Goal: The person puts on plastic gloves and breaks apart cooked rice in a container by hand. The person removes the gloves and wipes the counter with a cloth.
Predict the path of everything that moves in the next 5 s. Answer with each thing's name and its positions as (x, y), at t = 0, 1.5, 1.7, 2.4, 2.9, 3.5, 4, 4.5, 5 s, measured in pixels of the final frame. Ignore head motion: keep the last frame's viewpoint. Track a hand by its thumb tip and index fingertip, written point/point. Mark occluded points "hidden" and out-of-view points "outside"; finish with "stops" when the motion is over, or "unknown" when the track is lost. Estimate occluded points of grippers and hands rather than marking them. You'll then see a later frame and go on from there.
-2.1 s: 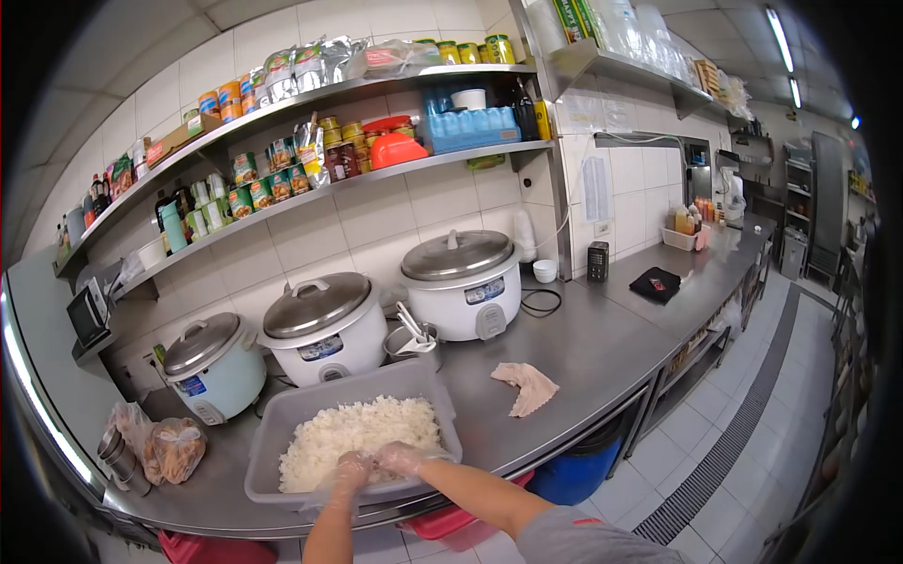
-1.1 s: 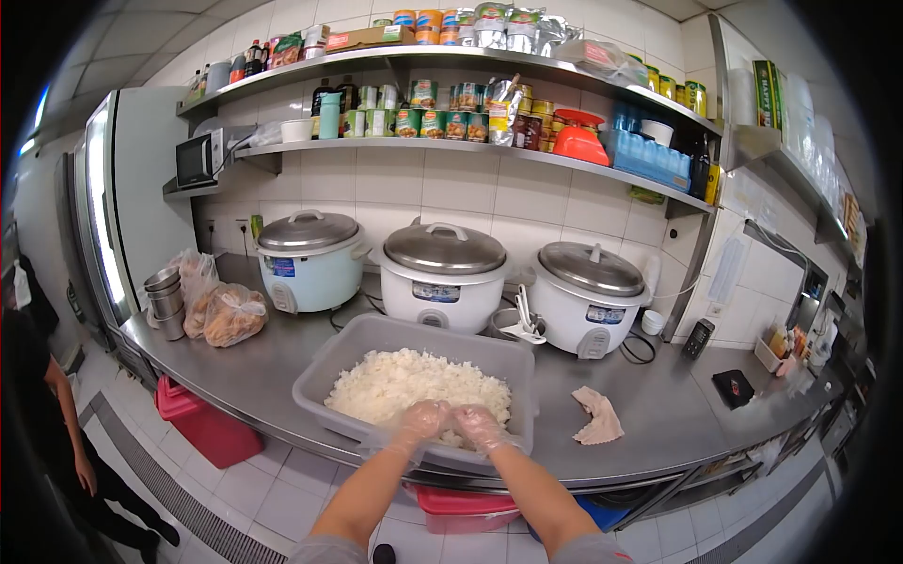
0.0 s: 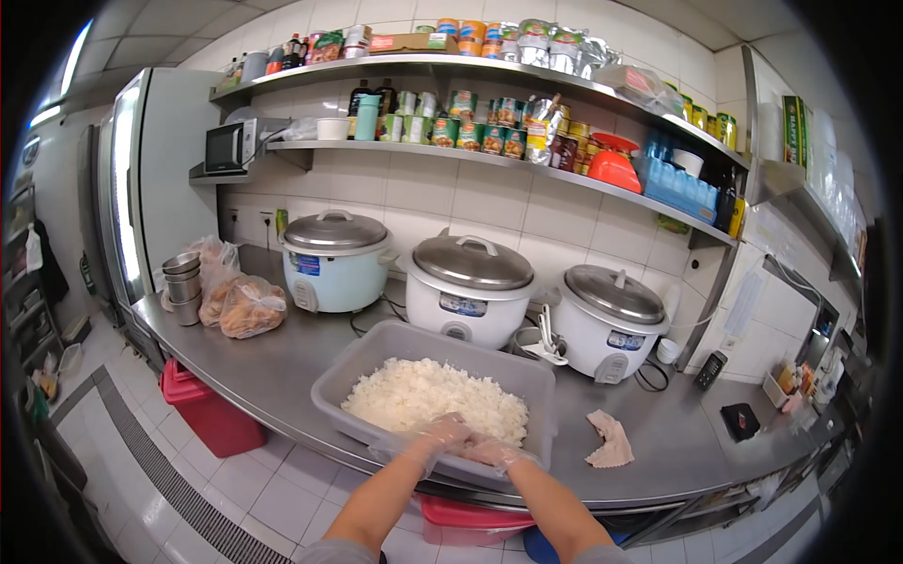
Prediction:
left hand: (472, 437)/(464, 431) (428, 430)/(435, 410) (411, 391)/(404, 375) (440, 348)/(430, 343) (438, 378)/(457, 358) (423, 423)/(455, 402) (462, 394)/(478, 375) (376, 393)/(388, 383) (401, 362)/(407, 357)
right hand: (454, 453)/(458, 439) (466, 428)/(461, 415) (479, 413)/(490, 405) (449, 391)/(466, 383) (429, 380)/(457, 368) (457, 406)/(482, 386) (514, 422)/(520, 415) (475, 407)/(496, 404) (432, 403)/(429, 393)

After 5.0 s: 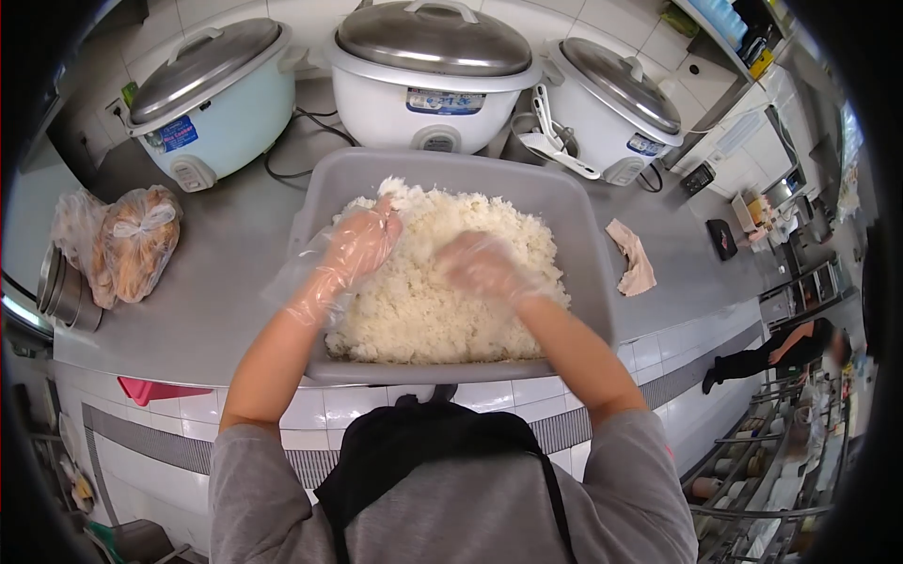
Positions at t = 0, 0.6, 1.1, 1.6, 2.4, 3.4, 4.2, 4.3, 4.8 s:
clear plastic gloves: hidden hidden hidden hidden hidden hidden (452, 193) (444, 202) (372, 165)
left hand: (391, 232)/(392, 215) (406, 227)/(407, 209) (389, 194)/(397, 179) (423, 175)/(460, 176) (365, 174)/(373, 179) (386, 180)/(409, 180) (429, 213)/(419, 172) (426, 181)/(422, 171) (365, 148)/(382, 164)
right hand: (458, 279)/(444, 259) (515, 276)/(524, 256) (496, 276)/(505, 250) (491, 202)/(487, 169) (366, 281)/(377, 213) (386, 185)/(386, 168) (482, 156)/(487, 149) (471, 160)/(474, 149) (418, 205)/(443, 152)

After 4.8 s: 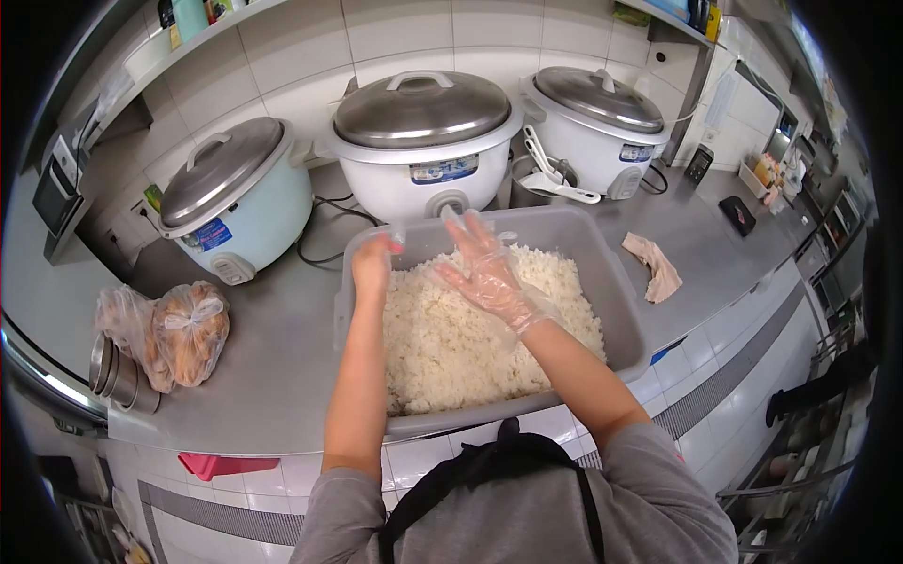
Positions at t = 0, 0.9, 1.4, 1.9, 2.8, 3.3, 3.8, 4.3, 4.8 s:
gray plastic tub of rice: (490, 319) (490, 319) (490, 319) (490, 319) (490, 319) (490, 319) (506, 315) (487, 302) (498, 295)
clear plastic gloves: (394, 243) (394, 256) (419, 254) (417, 288) (542, 307) (621, 300) (588, 301) (526, 301) (529, 288)
left hand: (384, 229)/(402, 240) (388, 238)/(384, 244) (418, 254)/(412, 246) (337, 240)/(342, 245) (541, 296)/(542, 283) (637, 289)/(624, 261) (633, 293)/(623, 245) (604, 281)/(581, 232) (579, 271)/(567, 235)
right hand: (439, 270)/(449, 221) (410, 315)/(402, 269) (438, 327)/(423, 289) (514, 327)/(507, 290) (568, 304)/(556, 278) (643, 301)/(643, 286) (609, 300)/(606, 288) (534, 289)/(526, 288) (637, 246)/(635, 231)

